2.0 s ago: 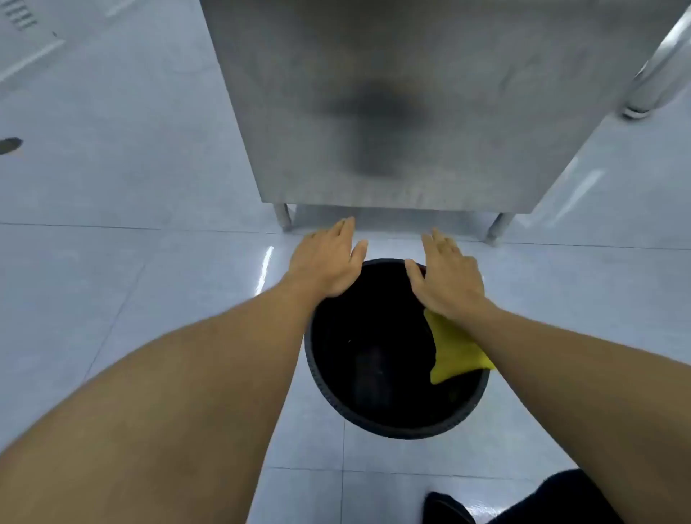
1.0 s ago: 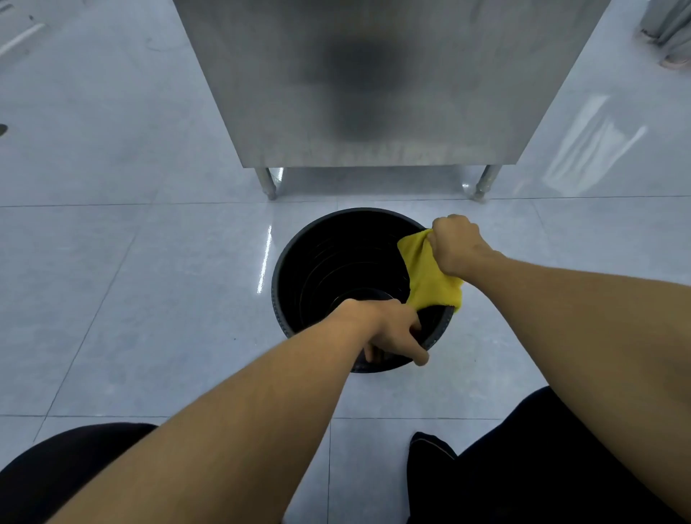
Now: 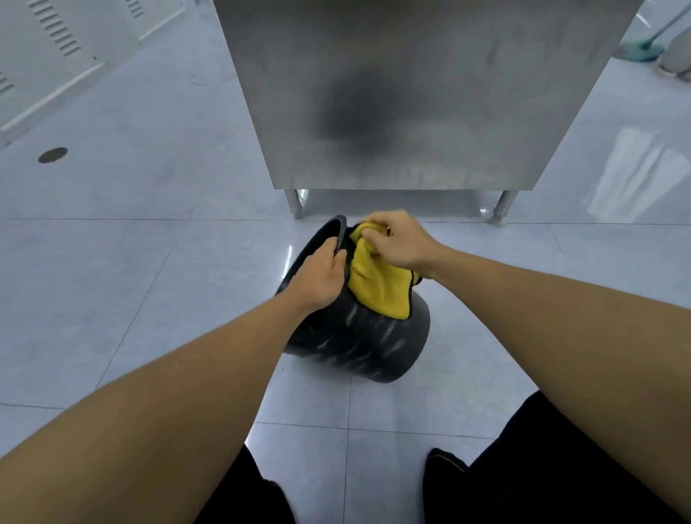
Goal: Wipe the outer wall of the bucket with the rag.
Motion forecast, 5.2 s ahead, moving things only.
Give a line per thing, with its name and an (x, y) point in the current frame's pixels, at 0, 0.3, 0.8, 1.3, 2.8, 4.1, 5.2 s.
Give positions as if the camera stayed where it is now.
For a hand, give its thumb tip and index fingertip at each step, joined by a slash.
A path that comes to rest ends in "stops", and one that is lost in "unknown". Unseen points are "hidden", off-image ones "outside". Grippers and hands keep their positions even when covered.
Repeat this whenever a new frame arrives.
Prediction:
black plastic bucket: (358, 313) (357, 316) (354, 314) (348, 315) (357, 307) (351, 298) (353, 296)
yellow rag with dark trim: (381, 274) (385, 282) (390, 286) (367, 260) (420, 301) (386, 278) (407, 284)
left hand: (345, 249)/(345, 257) (332, 241)/(339, 258) (334, 250)/(330, 245) (340, 255)/(331, 224) (349, 257)/(345, 225) (332, 264)/(317, 226) (327, 262)/(317, 224)
right hand: (366, 230)/(358, 232) (363, 266)/(359, 250) (373, 265)/(370, 254) (352, 247)/(348, 242) (430, 287)/(424, 287) (358, 267)/(358, 249) (385, 274)/(390, 264)

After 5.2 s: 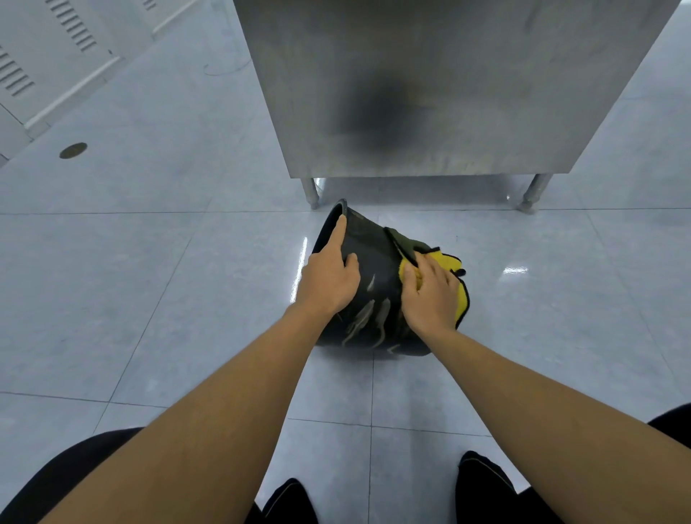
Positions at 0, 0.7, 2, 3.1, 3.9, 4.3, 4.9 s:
yellow rag with dark trim: (436, 276) (415, 267) (421, 268) (435, 273) (404, 260) (432, 277) (406, 263)
left hand: (350, 253)/(339, 212) (359, 260)/(336, 210) (352, 257)/(337, 228) (353, 264)/(337, 226) (354, 253)/(336, 227) (350, 251)/(331, 209) (349, 255)/(334, 227)
right hand: (412, 265)/(416, 254) (389, 257)/(388, 240) (400, 265)/(407, 249) (416, 270)/(424, 253) (383, 264)/(384, 241) (413, 271)/(421, 253) (389, 266)/(392, 244)

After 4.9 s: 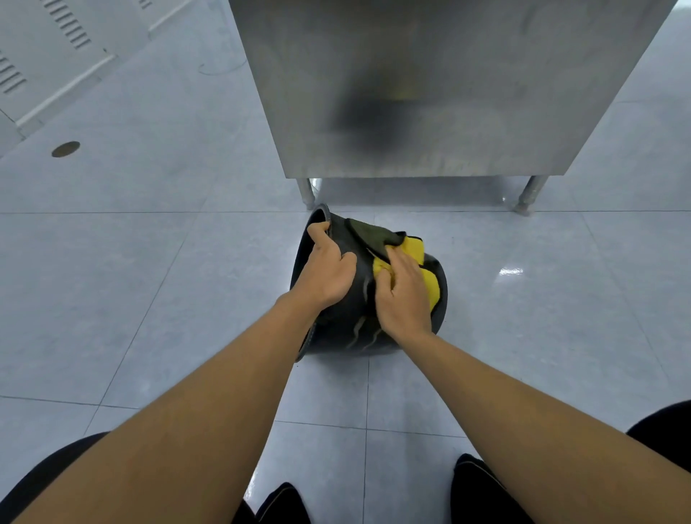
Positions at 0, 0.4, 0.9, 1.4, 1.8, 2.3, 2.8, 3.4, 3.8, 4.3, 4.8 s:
yellow rag with dark trim: (402, 265) (421, 275) (401, 264) (411, 267) (390, 261) (418, 271) (396, 264) (382, 260) (416, 291) (370, 277) (417, 293)
left hand: (344, 256)/(329, 227) (344, 258)/(325, 212) (347, 258)/(329, 235) (342, 258)/(327, 210) (337, 252)/(328, 238) (342, 257)/(326, 214) (334, 254)/(327, 233) (340, 252)/(322, 210) (334, 258)/(320, 231) (340, 255)/(328, 210) (345, 265)/(322, 216)
right hand: (385, 267)/(388, 245) (394, 273)/(401, 250) (384, 267)/(386, 244) (379, 272)/(385, 245) (369, 267)/(370, 240) (394, 274)/(399, 250) (376, 270)/(379, 243) (345, 271)/(348, 244) (399, 267)/(412, 261) (347, 273)/(356, 245) (404, 264)/(418, 259)

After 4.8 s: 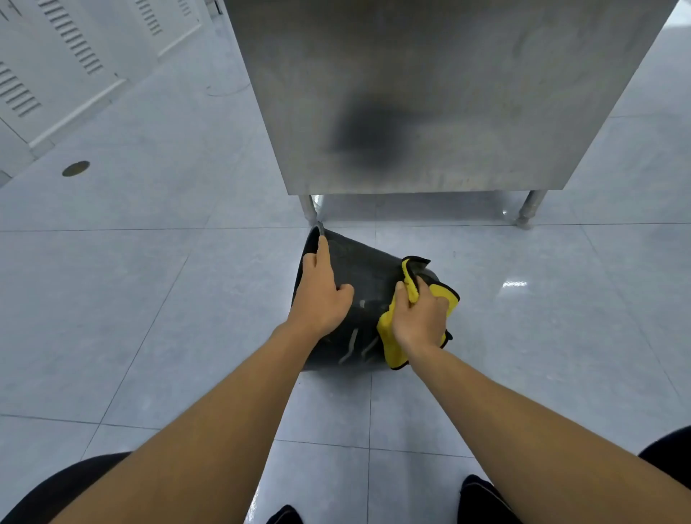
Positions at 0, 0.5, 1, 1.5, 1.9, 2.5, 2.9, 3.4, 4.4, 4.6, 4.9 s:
black plastic bucket: (365, 305) (373, 325) (380, 327) (386, 322) (378, 322) (382, 318) (376, 316) (365, 316) (367, 313) stops
yellow rag with dark trim: (418, 309) (376, 287) (441, 303) (383, 276) (416, 288) (382, 279) (413, 288) (387, 285) (425, 303) (427, 307) (386, 284)
left hand: (345, 281)/(322, 233) (333, 278)/(332, 261) (343, 283)/(329, 263) (354, 282)/(346, 256) (341, 275)/(336, 249) (348, 277)/(334, 259) (343, 283)/(332, 247) (333, 265)/(320, 247) (333, 285)/(326, 249) (338, 287)/(326, 241) (339, 280)/(325, 257)
right hand: (404, 280)/(419, 274) (352, 286)/(354, 274) (434, 286)/(434, 284) (361, 275)/(357, 274) (408, 276)/(408, 283) (360, 290)/(367, 265) (400, 288)/(407, 275) (379, 289)/(384, 272) (417, 290)/(425, 276) (417, 295)/(421, 285) (371, 291)/(369, 279)

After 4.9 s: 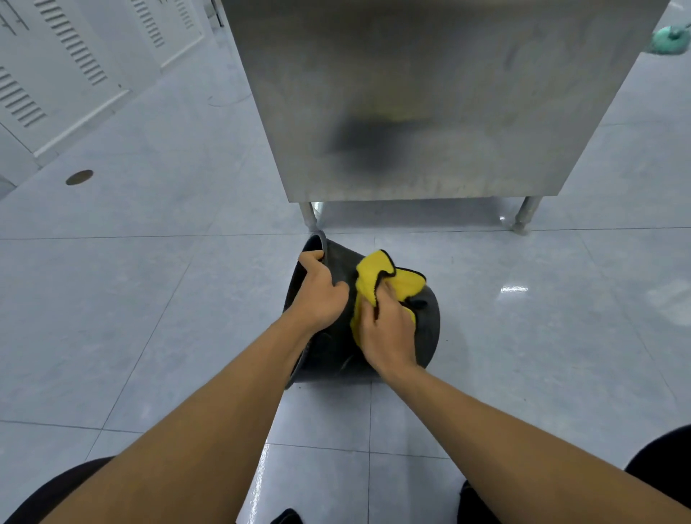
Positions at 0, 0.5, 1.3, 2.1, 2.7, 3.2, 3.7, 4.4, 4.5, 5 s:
black plastic bucket: (364, 313) (348, 311) (362, 324) (370, 309) (358, 307) (362, 316) (364, 326) (364, 325) (364, 324) (369, 322)
yellow rag with dark trim: (384, 288) (412, 311) (382, 294) (374, 283) (413, 307) (379, 284) (385, 293) (429, 321) (424, 313) (377, 287)
left hand: (338, 285)/(325, 262) (332, 267)/(315, 249) (317, 283)/(303, 257) (333, 277)/(331, 242) (339, 287)/(319, 238) (338, 289)/(316, 258) (336, 287)/(310, 246) (320, 291)/(310, 256) (326, 294)/(313, 254) (336, 294)/(319, 264)
right hand: (369, 295)/(367, 284) (405, 302)/(404, 302) (370, 303)/(373, 282) (357, 291)/(357, 265) (398, 301)/(395, 294) (365, 291)/(363, 275) (359, 301)/(356, 289) (420, 308)/(420, 302) (404, 308)/(404, 303) (355, 300)/(353, 282)

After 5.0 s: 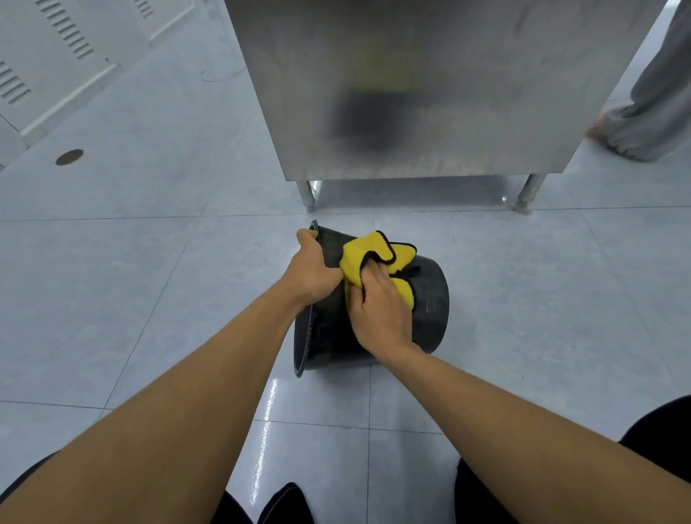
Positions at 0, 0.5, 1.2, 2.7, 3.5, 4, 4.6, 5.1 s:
black plastic bucket: (369, 301) (366, 295) (368, 294) (357, 302) (362, 323) (360, 319) stops
yellow rag with dark trim: (378, 266) (417, 281) (422, 278) (368, 265) (356, 275) (436, 310) (368, 270) (425, 296)
left hand: (336, 273)/(318, 243) (330, 260)/(317, 220) (321, 256)/(322, 242) (338, 257)/(311, 234) (315, 266)/(309, 260) (325, 256)/(315, 239) (334, 262)/(325, 243) (337, 262)/(325, 237)
right hand: (355, 279)/(354, 261) (394, 284)/(393, 277) (408, 284)/(410, 267) (348, 282)/(342, 270) (334, 294)/(333, 286) (435, 290)/(430, 296) (348, 282)/(344, 274) (405, 287)/(399, 294)

